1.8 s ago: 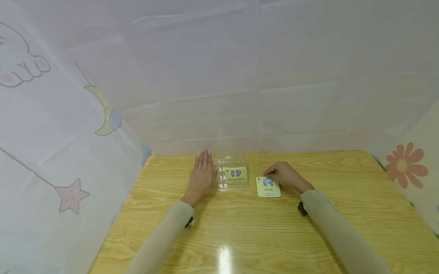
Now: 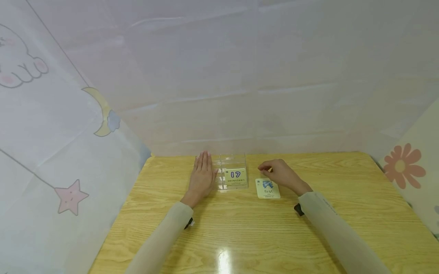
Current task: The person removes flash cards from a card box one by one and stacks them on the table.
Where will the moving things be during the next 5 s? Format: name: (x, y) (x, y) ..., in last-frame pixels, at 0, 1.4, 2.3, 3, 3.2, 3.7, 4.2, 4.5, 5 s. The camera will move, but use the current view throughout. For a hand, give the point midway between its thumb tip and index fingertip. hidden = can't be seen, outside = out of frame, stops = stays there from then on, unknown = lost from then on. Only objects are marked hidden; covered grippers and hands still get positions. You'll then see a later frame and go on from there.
right hand: (264, 171) (254, 168) (241, 175) (234, 179) (233, 181) (234, 181) stops

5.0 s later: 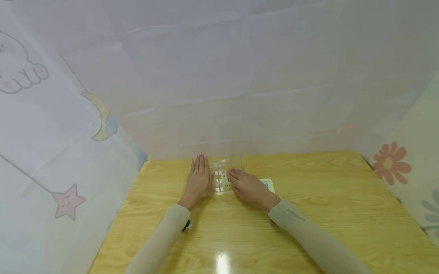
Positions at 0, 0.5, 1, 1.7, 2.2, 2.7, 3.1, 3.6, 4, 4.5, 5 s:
flash card with blue 17: (228, 180) (230, 181) (231, 180) (230, 180) (231, 180) (231, 178) (232, 176) (233, 174) (237, 174) (241, 175) (247, 177)
right hand: (234, 181) (236, 180) (234, 180) (233, 178) (233, 177) (234, 173) (235, 170) (237, 167) (241, 165) (247, 165) (253, 167)

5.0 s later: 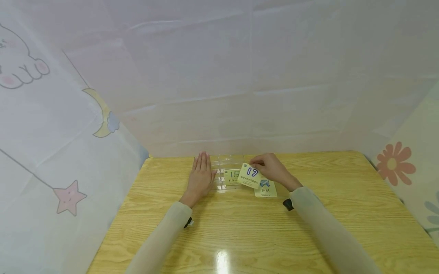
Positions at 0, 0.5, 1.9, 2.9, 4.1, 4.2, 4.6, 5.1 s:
flash card with blue 17: (250, 176) (257, 180) (265, 184) stops
right hand: (256, 166) (261, 169) (266, 175) (265, 176) (266, 175) (266, 175) (265, 172) (263, 170)

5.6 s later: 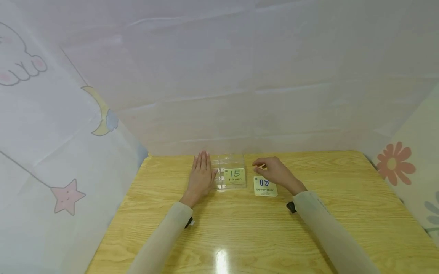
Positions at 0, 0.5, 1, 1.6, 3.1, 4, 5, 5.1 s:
right hand: (258, 168) (254, 167) (247, 169) (242, 173) (237, 178) stops

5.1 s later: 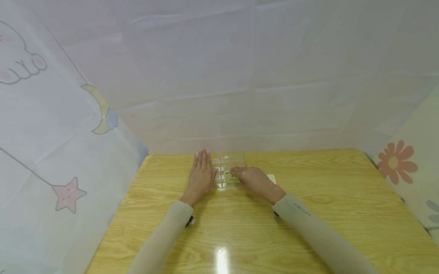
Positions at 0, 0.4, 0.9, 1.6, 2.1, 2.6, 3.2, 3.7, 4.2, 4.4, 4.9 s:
flash card with green 15: (233, 177) (233, 177) (233, 177) (233, 178) (234, 177) (234, 177) (234, 175) (235, 174) (235, 170) (236, 169) (241, 171)
right hand: (239, 175) (238, 175) (238, 175) (237, 175) (237, 173) (237, 172) (237, 171) (237, 168) (238, 164) (240, 162) (247, 163)

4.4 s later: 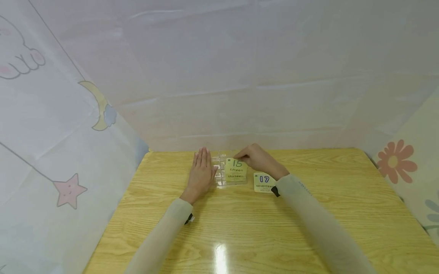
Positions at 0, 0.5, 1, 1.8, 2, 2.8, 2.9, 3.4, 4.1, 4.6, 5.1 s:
flash card with green 15: (236, 167) (241, 169) (247, 172) (255, 175) (257, 175) (264, 180) stops
right hand: (241, 160) (247, 161) (254, 163) (261, 165) (263, 165) (268, 170) (269, 170) (269, 171) (269, 172) (268, 171) (266, 169)

